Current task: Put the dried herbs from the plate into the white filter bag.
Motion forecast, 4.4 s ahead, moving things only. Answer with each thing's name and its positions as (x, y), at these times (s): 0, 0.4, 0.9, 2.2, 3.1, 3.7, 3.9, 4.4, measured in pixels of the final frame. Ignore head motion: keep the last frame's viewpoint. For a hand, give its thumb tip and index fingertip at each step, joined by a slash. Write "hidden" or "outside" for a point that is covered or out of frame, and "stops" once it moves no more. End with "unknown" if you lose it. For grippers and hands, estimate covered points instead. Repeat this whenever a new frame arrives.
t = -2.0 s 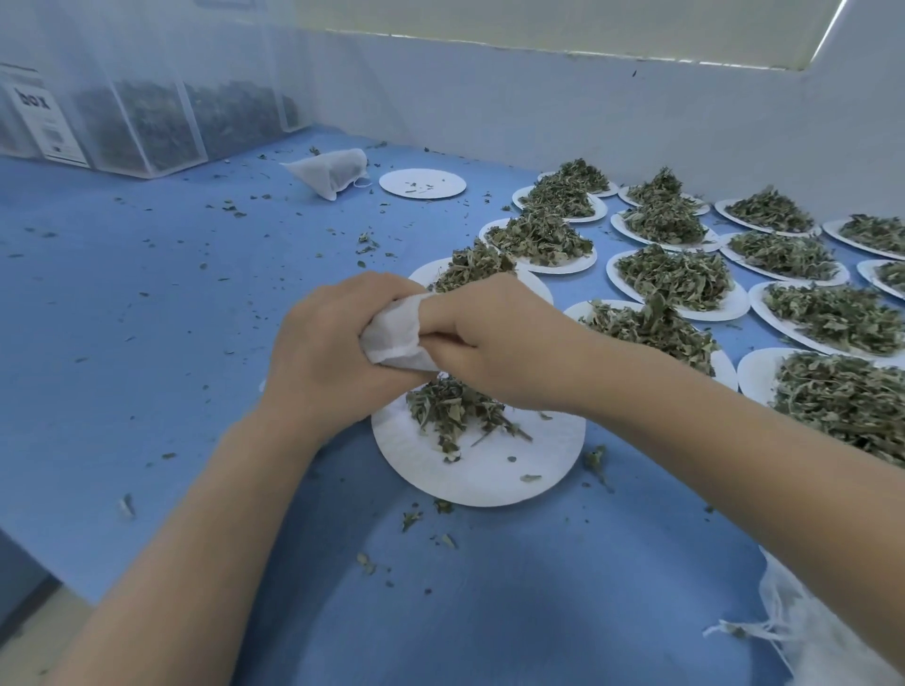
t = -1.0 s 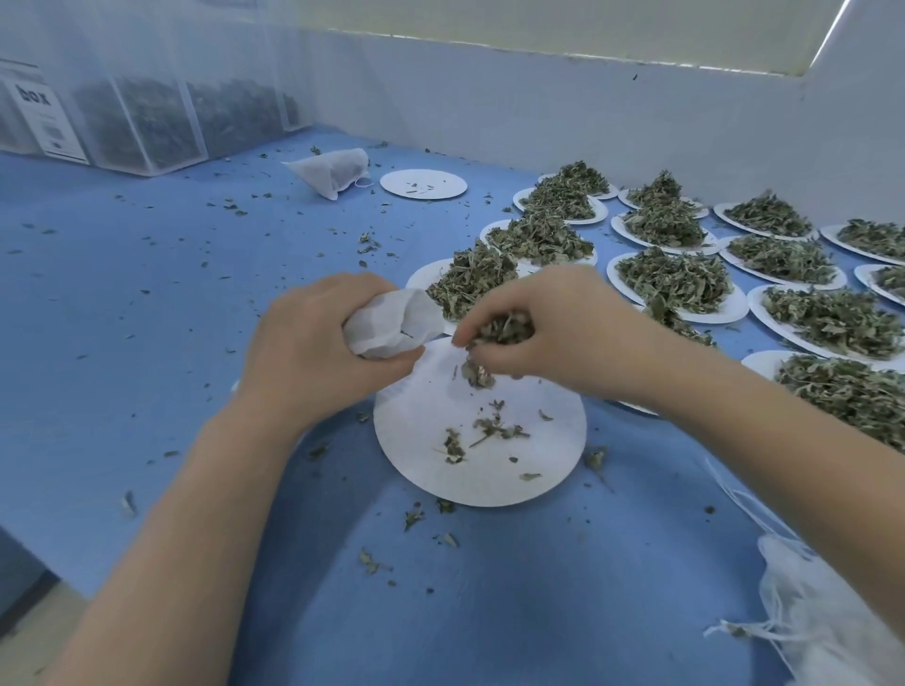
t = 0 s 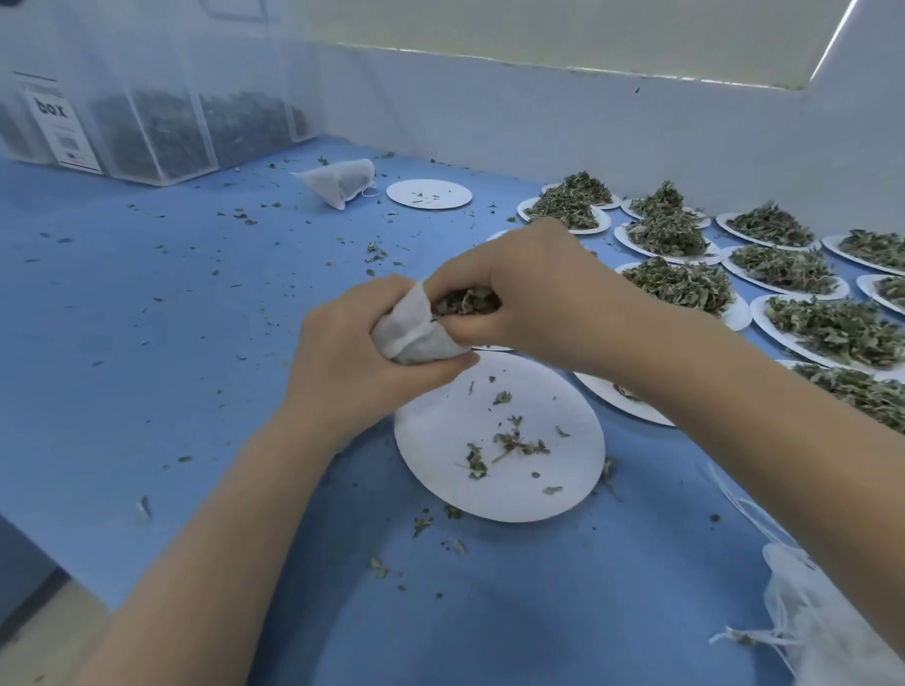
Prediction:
left hand: (476, 350)/(433, 324) (490, 365)/(426, 343) (492, 368)/(430, 346) (482, 363)/(446, 328) (463, 353)/(448, 335) (460, 338)/(435, 326) (463, 337)/(438, 325) (466, 341)/(436, 333)
right hand: (433, 317)/(399, 311) (448, 338)/(421, 328) (470, 314)/(429, 325) (448, 322)/(432, 317) (443, 344)/(416, 331) (526, 407)/(470, 403) (540, 412)/(510, 400) (454, 471)/(437, 433)

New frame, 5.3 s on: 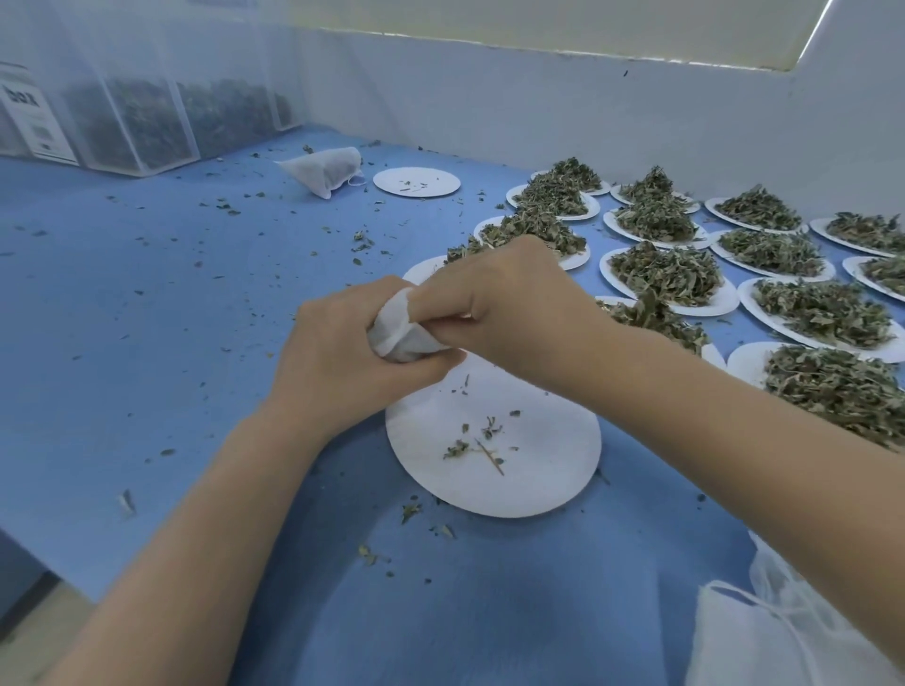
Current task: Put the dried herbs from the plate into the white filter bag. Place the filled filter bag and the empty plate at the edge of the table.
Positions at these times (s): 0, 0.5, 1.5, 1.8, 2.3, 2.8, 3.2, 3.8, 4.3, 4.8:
white filter bag: (399, 330) (395, 314) (331, 181) (347, 122) (339, 151) (340, 151) (336, 170) stops
white paper plate: (493, 430) (493, 430) (457, 273) (434, 156) (405, 160) (400, 170) (415, 175) stops
white filter bag: (749, 644) (749, 644) (749, 644) (749, 644) (749, 644) (749, 644) (749, 644) (749, 644) (749, 644) (855, 633)
left hand: (458, 349)/(429, 330) (415, 355)/(394, 308) (367, 213)/(318, 187) (349, 150)/(326, 127) (347, 166)/(316, 153) (352, 170)/(345, 128) (424, 215)/(426, 194) (800, 390)/(802, 373) (739, 489)/(716, 495) (815, 474)/(779, 449)
right hand: (427, 311)/(418, 334) (463, 319)/(447, 294) (435, 364)/(481, 207) (407, 194)/(468, 128) (372, 173)/(434, 151) (386, 164)/(420, 156) (418, 210)/(436, 184) (816, 395)/(799, 399) (808, 579)/(760, 537) (794, 497)/(817, 508)

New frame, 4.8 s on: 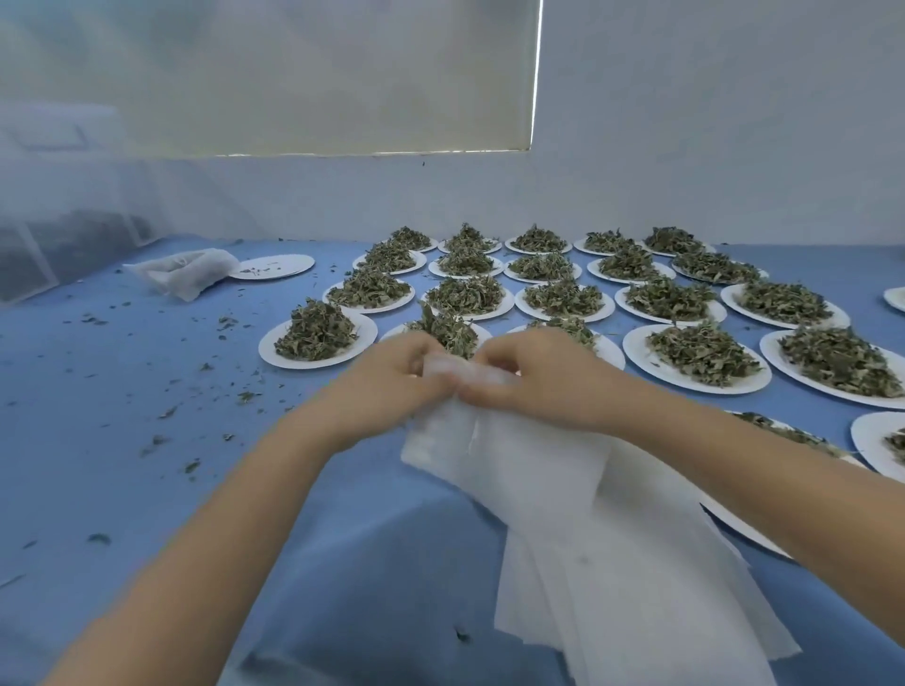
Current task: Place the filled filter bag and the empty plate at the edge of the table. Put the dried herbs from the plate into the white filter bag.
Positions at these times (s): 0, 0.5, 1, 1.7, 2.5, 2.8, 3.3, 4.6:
white filter bag: (495, 446) (406, 366) (358, 290) (317, 301) (313, 306) (309, 292) (290, 309) (255, 320)
left hand: (464, 373)/(457, 369) (395, 266)/(396, 266) (347, 194)/(342, 206) (325, 222)/(337, 229) (319, 261)/(327, 252) (298, 257)/(315, 256) (347, 322)/(327, 259) (266, 334)/(259, 285)
right hand: (447, 385)/(473, 392) (429, 331)/(429, 314) (355, 220)/(351, 198) (310, 245)/(328, 258) (304, 286)/(337, 306) (299, 292)/(295, 321) (328, 237)/(287, 276) (314, 312)/(324, 303)

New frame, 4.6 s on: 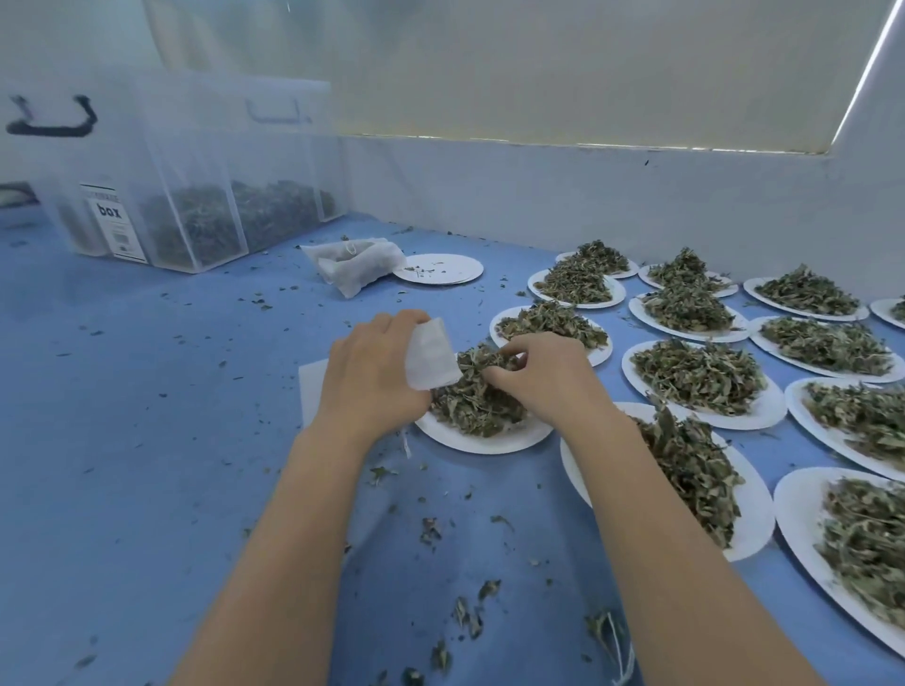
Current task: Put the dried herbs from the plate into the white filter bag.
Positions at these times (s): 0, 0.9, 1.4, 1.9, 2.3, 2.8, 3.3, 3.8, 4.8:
white filter bag: (410, 361) (422, 369) (428, 369) (413, 369) (416, 372) (417, 366) (421, 371) (423, 370) (433, 357)
bunch of dried herbs: (477, 393) (485, 396) (477, 402) (477, 402) (477, 402) (477, 402) (475, 401) (475, 376) (478, 374)
left hand: (419, 381)/(424, 315) (439, 381)/(436, 328) (454, 375)/(440, 327) (435, 380)/(424, 332) (435, 380)/(428, 340) (421, 377)/(419, 327) (421, 380)/(426, 337) (432, 380)/(427, 332) (462, 379)/(445, 320)
right hand: (483, 363)/(496, 348) (467, 356)/(457, 334) (463, 355)/(454, 317) (452, 380)/(452, 333) (452, 354)/(441, 344) (479, 338)/(464, 332) (476, 371)/(476, 359) (473, 349)/(462, 334) (466, 340)/(452, 326)

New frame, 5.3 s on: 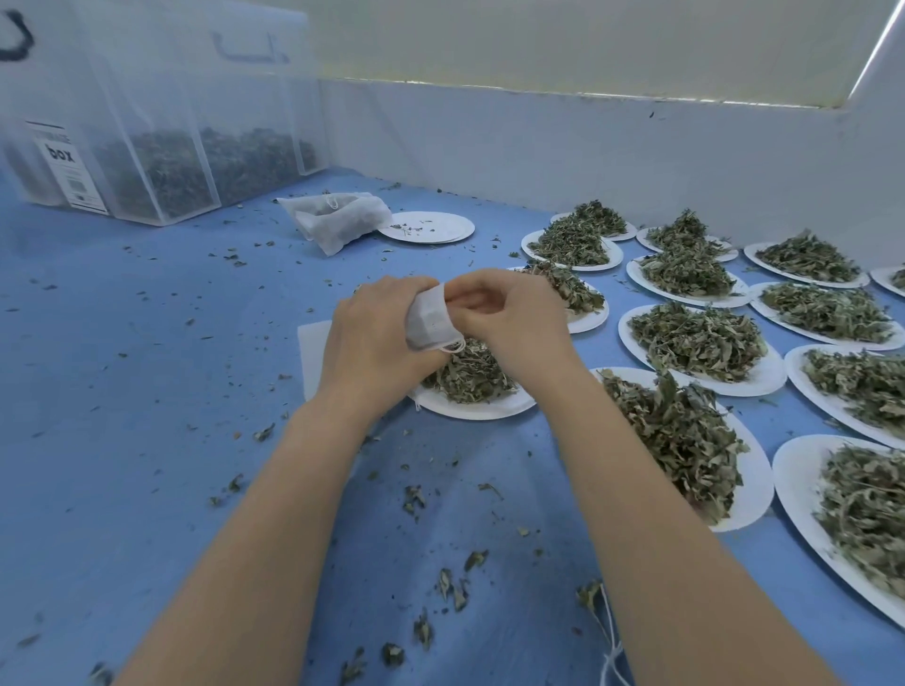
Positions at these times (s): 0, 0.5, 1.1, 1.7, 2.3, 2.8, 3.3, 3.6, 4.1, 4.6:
white filter bag: (421, 322) (418, 313) (436, 331) (406, 319) (398, 323) (425, 333) (424, 319) (408, 313) (383, 332) (389, 334)
bunch of dried herbs: (471, 373) (471, 373) (471, 373) (471, 373) (473, 344) (470, 372) (470, 372) (470, 372) (434, 364) (467, 349)
left hand: (451, 345)/(436, 287) (448, 337)/(431, 279) (450, 356)/(456, 324) (387, 341)/(396, 283) (379, 343)/(385, 290) (404, 343)/(411, 297) (433, 336)/(425, 287) (395, 328)/(395, 277) (365, 345)/(368, 300) (369, 347)/(379, 301)
right hand: (445, 317)/(438, 298) (432, 300)/(433, 259) (440, 345)/(442, 350) (453, 373)/(477, 345) (494, 315)/(489, 316) (457, 311)/(440, 319) (436, 320)/(407, 315) (416, 320)/(390, 294) (435, 372)/(413, 350) (458, 311)/(441, 302)

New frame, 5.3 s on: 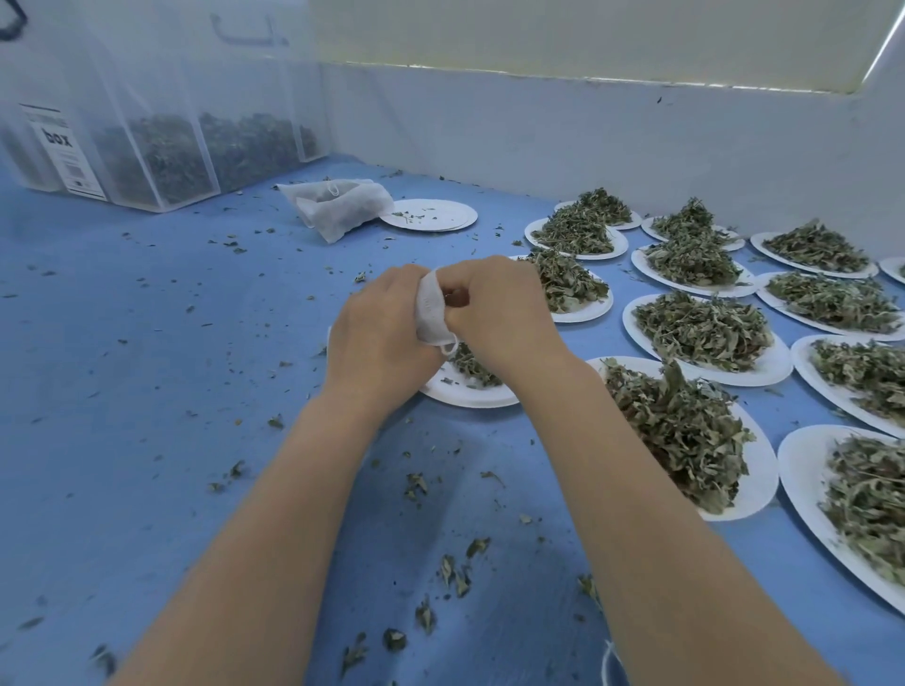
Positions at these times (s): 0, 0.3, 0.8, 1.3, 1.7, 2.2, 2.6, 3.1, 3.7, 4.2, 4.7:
white filter bag: (428, 311) (418, 307) (428, 312) (410, 306) (410, 306) (402, 315) (428, 315) (422, 306) (403, 305) (390, 301) (391, 304)
bunch of dried herbs: (474, 366) (474, 366) (474, 366) (474, 366) (468, 345) (479, 330) (471, 347) (471, 347) (471, 347) (467, 335) (459, 334)
left hand: (438, 329)/(431, 291) (430, 326)/(418, 275) (441, 332)/(428, 271) (380, 332)/(386, 279) (381, 333)/(385, 283) (359, 333)/(373, 291) (416, 335)/(418, 285) (432, 331)/(413, 288) (400, 328)/(392, 270) (354, 324)/(359, 282) (360, 328)/(363, 290)
right hand: (442, 310)/(432, 323) (421, 316)/(398, 304) (427, 323)/(412, 324) (471, 322)/(481, 299) (480, 365)/(479, 351) (492, 301)/(474, 298) (461, 313)/(438, 308) (434, 298)/(413, 305) (411, 312)/(388, 290) (515, 327)/(464, 308) (480, 343)/(485, 342)

